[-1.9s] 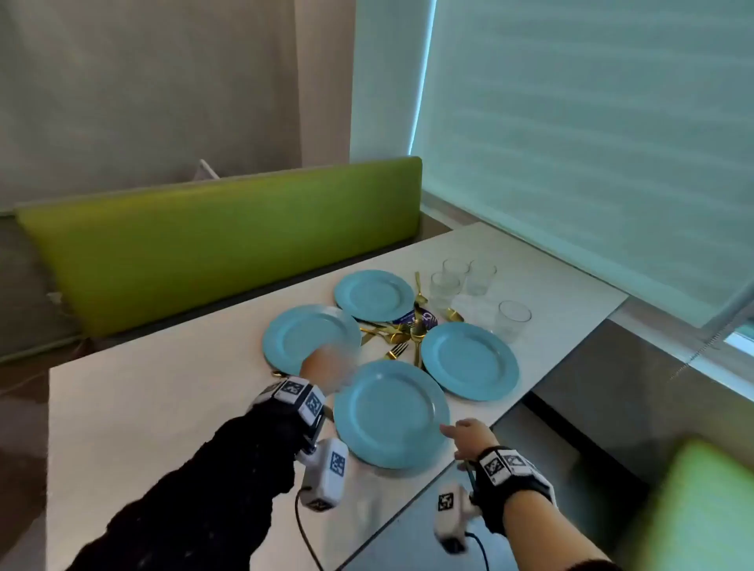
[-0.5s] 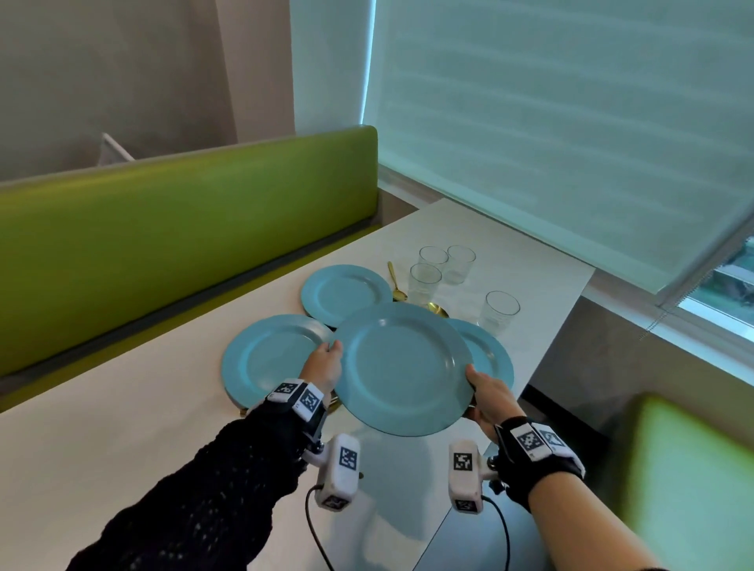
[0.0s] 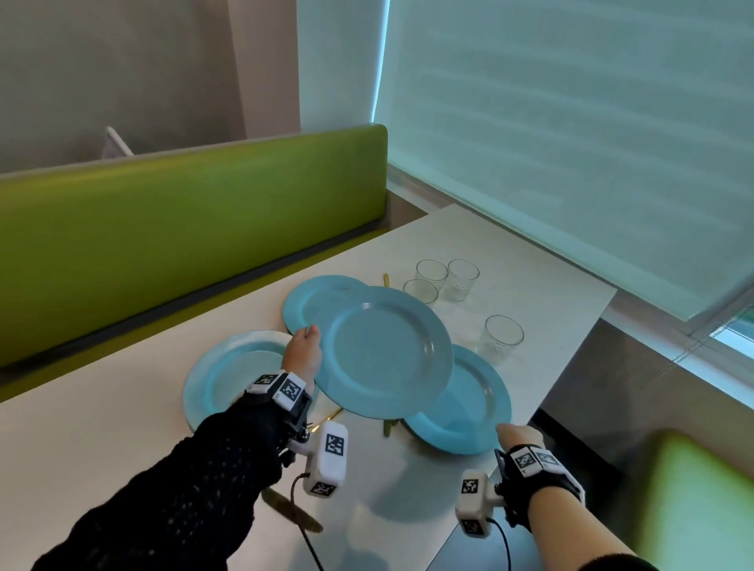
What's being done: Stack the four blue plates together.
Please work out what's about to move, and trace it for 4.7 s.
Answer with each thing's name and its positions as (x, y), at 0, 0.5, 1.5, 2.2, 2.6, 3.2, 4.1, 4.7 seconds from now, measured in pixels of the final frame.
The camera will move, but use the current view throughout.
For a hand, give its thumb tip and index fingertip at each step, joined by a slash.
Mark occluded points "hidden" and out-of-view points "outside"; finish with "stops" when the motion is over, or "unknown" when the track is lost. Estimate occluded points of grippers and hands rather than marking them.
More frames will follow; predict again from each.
blue plate: (383, 352) (392, 351) (368, 383) (359, 343) (355, 344) (299, 332) (294, 315) (279, 290)
blue plate: (236, 377) (236, 377) (236, 377) (236, 377) (249, 387) (208, 347) hidden hidden
blue plate: (318, 301) (318, 301) (318, 301) (318, 301) (318, 301) (318, 301) (318, 301) (353, 321)
left hand: (314, 323)/(321, 332) (326, 325)/(329, 333) (280, 346)/(288, 347) (215, 377)/(203, 385) (195, 389)/(194, 414) (173, 328)/(191, 334) (244, 300)/(245, 298) (204, 281)/(220, 292)
right hand: (501, 427)/(504, 433) (494, 419)/(489, 431) (471, 401)/(455, 397) (418, 330)/(409, 331) (409, 320)/(401, 321) (360, 303)/(351, 309) (343, 294)/(351, 314) (381, 320)/(380, 324)

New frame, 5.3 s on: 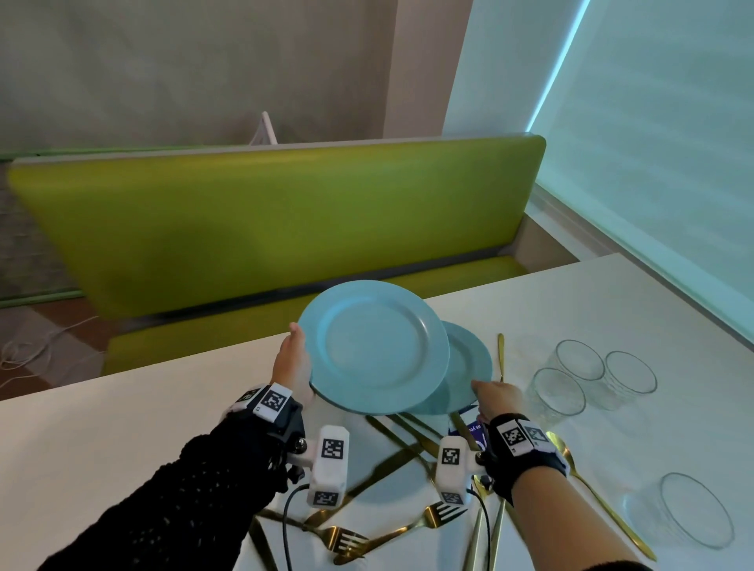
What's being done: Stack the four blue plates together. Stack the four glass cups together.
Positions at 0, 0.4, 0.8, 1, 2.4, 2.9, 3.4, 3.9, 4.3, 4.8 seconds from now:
blue plate: (373, 346) (381, 356) (342, 407) (298, 439) (91, 499) (76, 475) (69, 474) stops
blue plate: (459, 371) (477, 347) (442, 392) (399, 425) hidden hidden hidden hidden hidden hidden
left hand: (293, 319)/(306, 327) (289, 331)/(307, 339) (224, 388)/(246, 391) (170, 423)/(192, 424) unknown
right hand: (471, 383)/(471, 395) (502, 367)/(486, 373) (448, 419)/(442, 417) (395, 455)/(389, 453) (153, 485)/(151, 495) (137, 438)/(143, 454) (133, 436)/(140, 449) (175, 470)/(163, 478) (482, 547)/(467, 541) outside/(701, 557)

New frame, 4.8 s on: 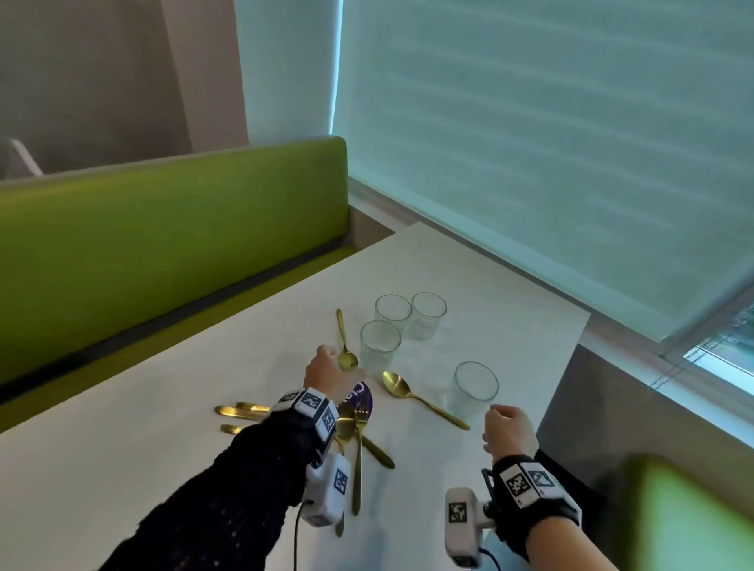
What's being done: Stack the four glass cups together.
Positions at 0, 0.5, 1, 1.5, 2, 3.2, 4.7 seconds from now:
clear glass cup: (379, 345) (379, 345) (371, 332) (235, 400) outside outside hidden
clear glass cup: (472, 390) (472, 390) (476, 387) (395, 393) outside outside hidden
left hand: (368, 369)/(336, 352) (399, 364)/(363, 341) (392, 349)/(362, 331) (265, 417)/(225, 388) outside outside (319, 347)/(290, 322)
right hand: (492, 416)/(481, 408) (494, 419)/(506, 405) (451, 407)/(482, 382) (368, 413)/(408, 380) outside outside (386, 369)/(409, 335)

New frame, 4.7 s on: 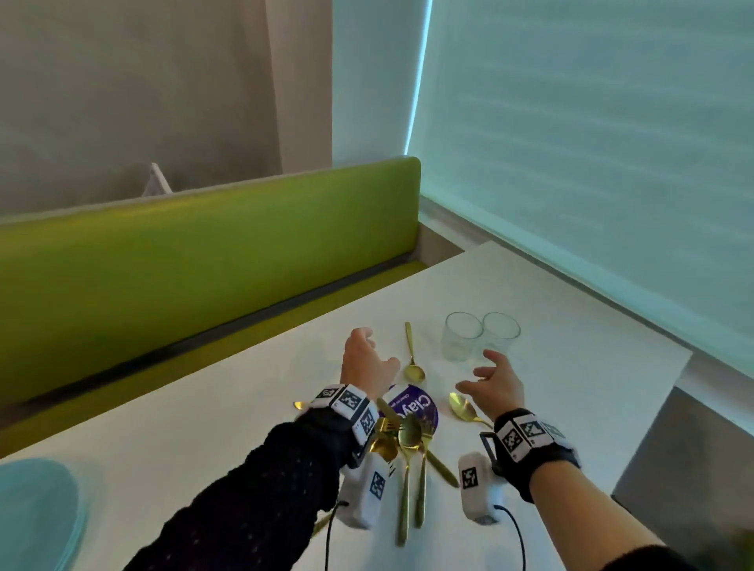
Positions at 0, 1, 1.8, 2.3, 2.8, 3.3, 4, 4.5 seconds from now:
clear glass cup: (461, 336) (458, 332) (380, 348) (190, 537) outside outside outside outside
clear glass cup: (497, 336) (501, 332) (478, 349) (298, 513) outside outside outside outside
left hand: (394, 356)/(369, 330) (472, 346)/(446, 322) (402, 369)/(370, 336) outside/(170, 521) outside outside outside outside
right hand: (458, 385)/(482, 354) (484, 357)/(518, 337) (457, 371)/(482, 347) (268, 562)/(314, 491) outside outside outside outside

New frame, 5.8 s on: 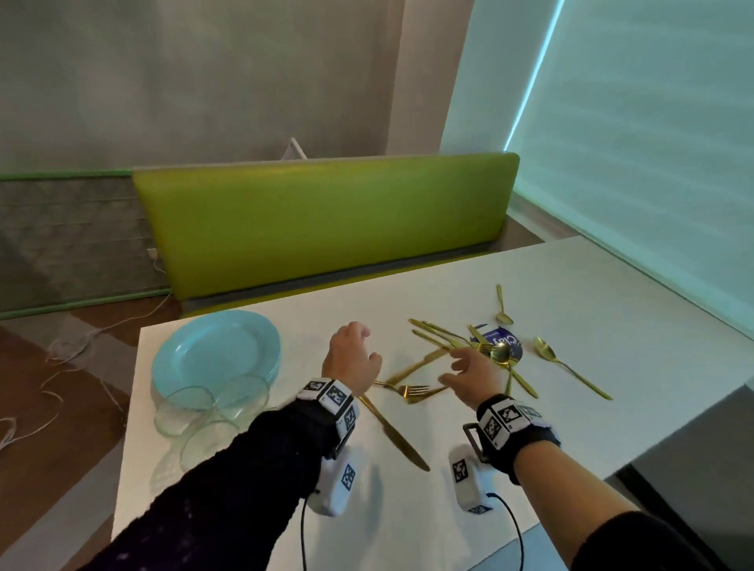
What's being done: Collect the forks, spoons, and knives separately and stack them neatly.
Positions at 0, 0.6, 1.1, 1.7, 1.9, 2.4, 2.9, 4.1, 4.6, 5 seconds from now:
gold fork: (394, 389) (389, 392) (397, 355) (408, 329) (408, 325) (428, 321) (442, 332) (424, 324) (426, 320) (399, 311)
gold fork: (429, 393) (429, 393) (429, 393) (447, 388) (450, 391) (443, 315) (451, 321) hidden hidden hidden
gold fork: (510, 376) (510, 376) (510, 376) (510, 376) (510, 376) (510, 376) (510, 376) (503, 341) (433, 313) hidden
left hand: (373, 349)/(366, 330) (383, 372)/(379, 371) (397, 353)/(390, 352) (413, 324)/(413, 327) (413, 320)/(415, 326) (436, 315)/(443, 333) (445, 326)/(454, 338) (431, 322)/(437, 328) (432, 305)/(442, 320) (407, 305)/(414, 312)
right hand: (439, 377)/(448, 355) (498, 352)/(499, 345) (467, 379)/(467, 384) (453, 382)/(457, 395) (454, 387)/(455, 397) (436, 324)/(440, 333) (444, 333)/(450, 336) (499, 344)/(498, 356) (430, 324)/(434, 331) (432, 320)/(435, 328)

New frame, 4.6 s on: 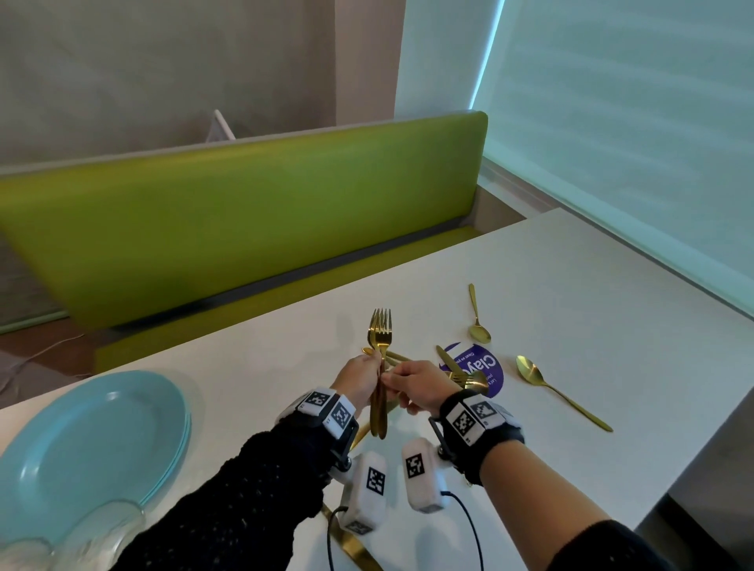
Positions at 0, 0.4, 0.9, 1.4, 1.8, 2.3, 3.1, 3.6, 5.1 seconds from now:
gold fork: (378, 359) (344, 346) (323, 332) (328, 332) (345, 342) (357, 444) (409, 375) (412, 364) (401, 366)
gold fork: (414, 364) (414, 364) (414, 364) (411, 352) (349, 385) (373, 425) (414, 373) (415, 364) hidden
left hand: (381, 349)/(395, 371) (350, 346)/(360, 355) (324, 335)/(334, 343) (330, 339)/(337, 345) (338, 355)/(342, 358) (374, 407)/(391, 415) (406, 390)/(414, 395) (410, 368)/(423, 376) (401, 373)/(410, 382)
right hand: (380, 375)/(385, 387) (385, 362)/(389, 373) (428, 360)/(427, 366) (425, 347)/(423, 346) (372, 354)/(367, 354) (379, 387)/(375, 388) (411, 387)/(420, 383) (419, 357)/(416, 365) (473, 416)/(481, 424)

